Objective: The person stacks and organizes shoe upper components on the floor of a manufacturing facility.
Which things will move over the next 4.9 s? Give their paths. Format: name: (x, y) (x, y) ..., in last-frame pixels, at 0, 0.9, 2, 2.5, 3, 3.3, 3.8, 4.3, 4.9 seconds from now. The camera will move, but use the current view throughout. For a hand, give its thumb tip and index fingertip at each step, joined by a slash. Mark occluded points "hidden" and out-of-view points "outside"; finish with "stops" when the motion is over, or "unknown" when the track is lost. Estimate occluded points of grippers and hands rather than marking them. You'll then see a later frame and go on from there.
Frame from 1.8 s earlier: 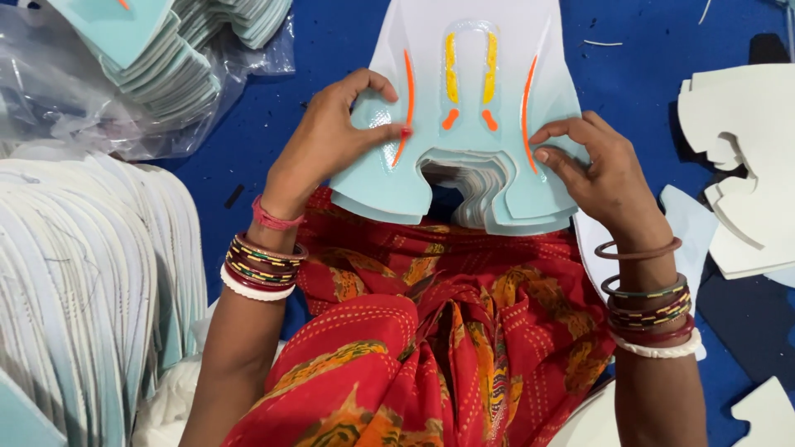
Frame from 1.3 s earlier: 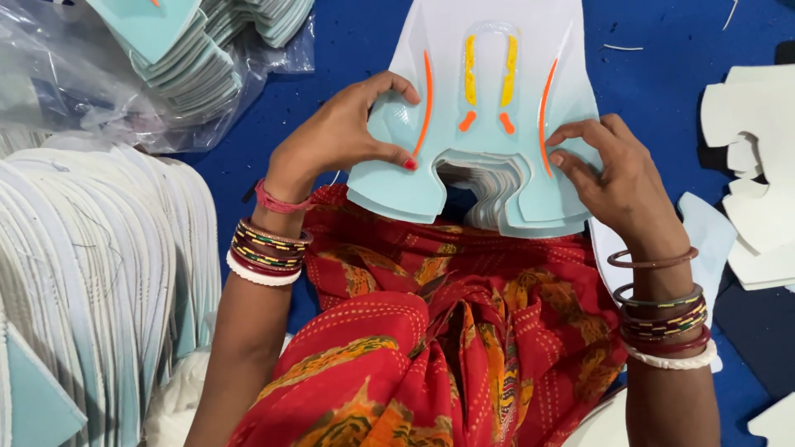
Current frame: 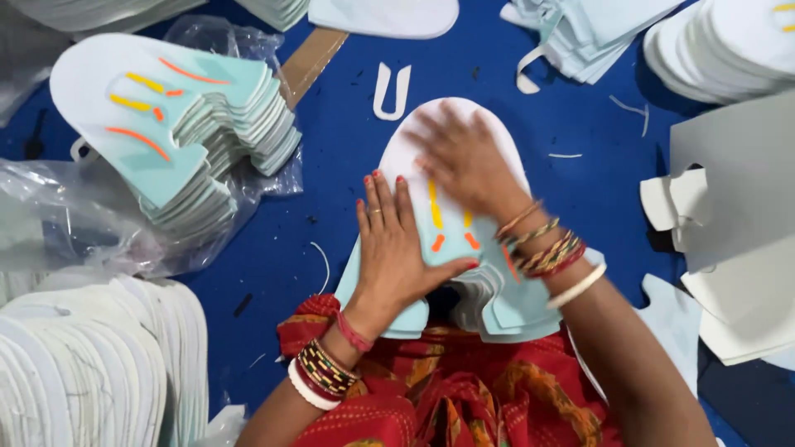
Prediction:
cream shoe lining piece: hidden hidden outside outside (659, 250) (441, 215) (493, 230) stops
white and mint shoe upper with orange and yellow stripes: (665, 329) (665, 329) (665, 329) (665, 329) (665, 329) (665, 329) (628, 323) (623, 319) (620, 317)
right hand: (417, 166)/(407, 130) (499, 123)/(508, 155) outside outside (792, 183)/(789, 164) (499, 157)/(514, 150) (650, 339)/(653, 335) (649, 402)/(647, 392) (609, 393)/(611, 384)

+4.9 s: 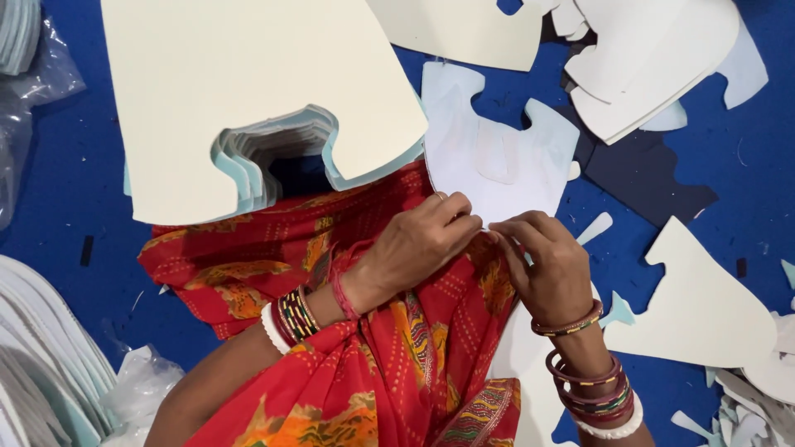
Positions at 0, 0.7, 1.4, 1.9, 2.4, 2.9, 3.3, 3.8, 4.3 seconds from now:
white and mint shoe upper with orange and yellow stripes: (494, 155) (490, 155) (490, 154) (488, 155) (505, 176) (524, 195) (539, 198) (676, 115) outside
white and mint shoe upper with orange and yellow stripes: hidden hidden hidden hidden hidden hidden hidden (544, 204) (517, 211)
left hand: (473, 233)/(472, 222) (470, 250)/(474, 247) (467, 228)/(471, 225) (464, 231)/(472, 228) (452, 225)/(457, 226) (475, 238)/(473, 236) (485, 230)/(489, 218) (487, 243)/(491, 247) (441, 240)/(446, 241)
right hand: (494, 237)/(496, 228) (495, 223)/(497, 222) (496, 214)/(494, 213) (488, 216)/(483, 218) (480, 235)/(484, 226) (554, 203)/(555, 204) (522, 238)/(546, 215) outside outside

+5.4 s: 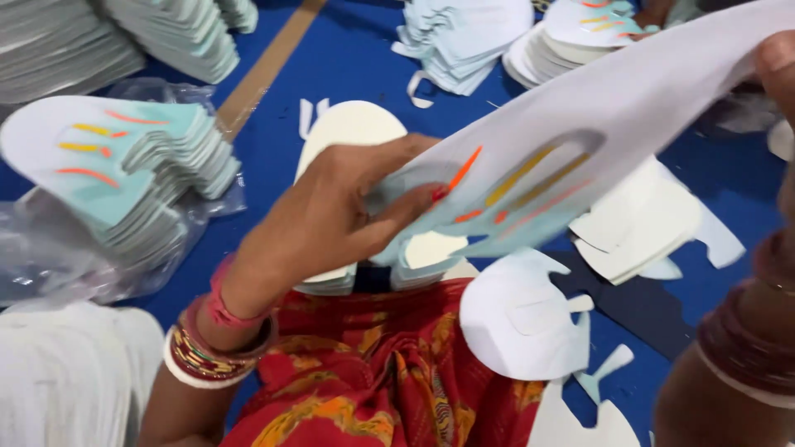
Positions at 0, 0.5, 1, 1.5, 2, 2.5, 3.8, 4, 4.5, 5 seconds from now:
white and mint shoe upper with orange and yellow stripes: (559, 155) (364, 106) (334, 172) (334, 177) (336, 177) stops
cream shoe lining piece: (483, 160) (483, 160) (483, 160) (483, 160) (483, 160) (483, 160) (483, 160) (483, 160) (483, 160) (460, 171)
left hand: (437, 199)/(448, 152) (268, 147)/(251, 112) (299, 220)/(276, 182) (303, 223)/(276, 183) (304, 222)/(277, 184) (306, 220)/(279, 184) (342, 199)/(298, 154) (341, 203)/(284, 156) (350, 224)/(282, 161) (347, 232)/(279, 167)

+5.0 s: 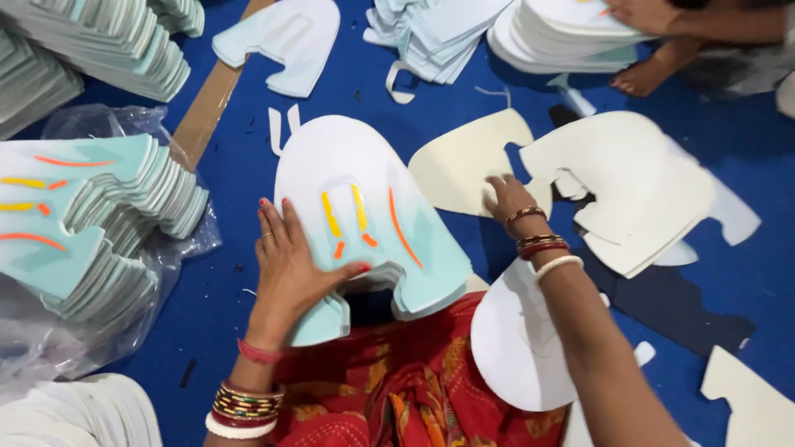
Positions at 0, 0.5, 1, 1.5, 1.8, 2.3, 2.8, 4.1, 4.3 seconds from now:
cream shoe lining piece: (470, 168) (487, 165) (364, 212) (343, 217) stops
white and mint shoe upper with orange and yellow stripes: (524, 335) (524, 335) (524, 335) (524, 335) (526, 321) (524, 322) (531, 321) (534, 320) (542, 314)
left hand: (366, 275)/(278, 209) (352, 296)/(302, 229) (341, 260)/(316, 224) (305, 280)/(274, 262) (470, 382)/(473, 372) (507, 376)/(528, 357) (513, 364)/(516, 348) (528, 372)/(524, 356) (522, 389)/(525, 372)
right hand: (491, 211)/(491, 190) (504, 207)/(525, 170) (399, 361)/(398, 307) (531, 400)/(545, 361) (511, 382)/(512, 368) (549, 360)/(533, 361) (540, 358)/(528, 365) (547, 347)/(542, 358) (553, 341)/(550, 345)

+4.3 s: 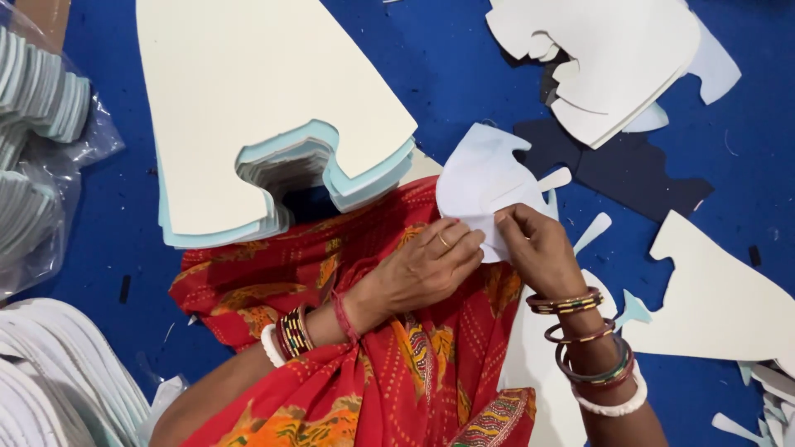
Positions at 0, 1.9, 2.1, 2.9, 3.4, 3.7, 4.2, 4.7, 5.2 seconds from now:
white and mint shoe upper with orange and yellow stripes: (491, 189) hidden hidden hidden (409, 22) (189, 34) (211, 56) (225, 75) (233, 78)
pale white-blue shoe upper: hidden (493, 184) (488, 197) (467, 223) stops
left hand: (468, 264)/(471, 247) (478, 294)/(501, 256) (450, 312)/(510, 296) (467, 362)/(462, 204) (272, 121)/outside (160, 139)/outside (156, 165)/(99, 111) (179, 179)/(122, 137) (182, 179)/(126, 138)

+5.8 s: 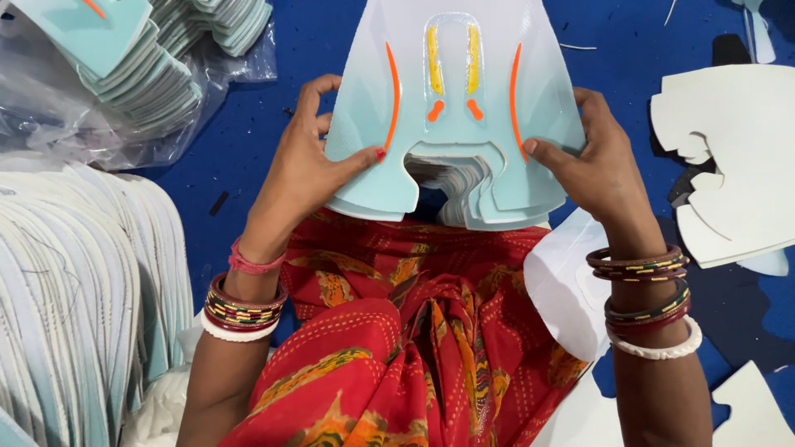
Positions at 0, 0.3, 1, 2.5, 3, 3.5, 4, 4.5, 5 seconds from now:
off-white shoe lining piece: (743, 137) (743, 137) (743, 137) (743, 137) (743, 137) (743, 137) (743, 137) (781, 157) outside
left hand: (380, 153)/(339, 80) (387, 154)/(346, 90) (385, 151)/(347, 85) (440, 110)/(388, 30) (440, 115)/(394, 33) (438, 127)/(396, 46) (439, 124)/(394, 33) (437, 136)/(394, 44) (435, 128)/(401, 39)
right hand: (523, 145)/(561, 98) (524, 147)/(562, 102) (521, 147)/(559, 101) (478, 107)/(497, 39) outside (521, 77)/(538, 98) (654, 273)/(661, 281) (698, 228)/(734, 248) outside

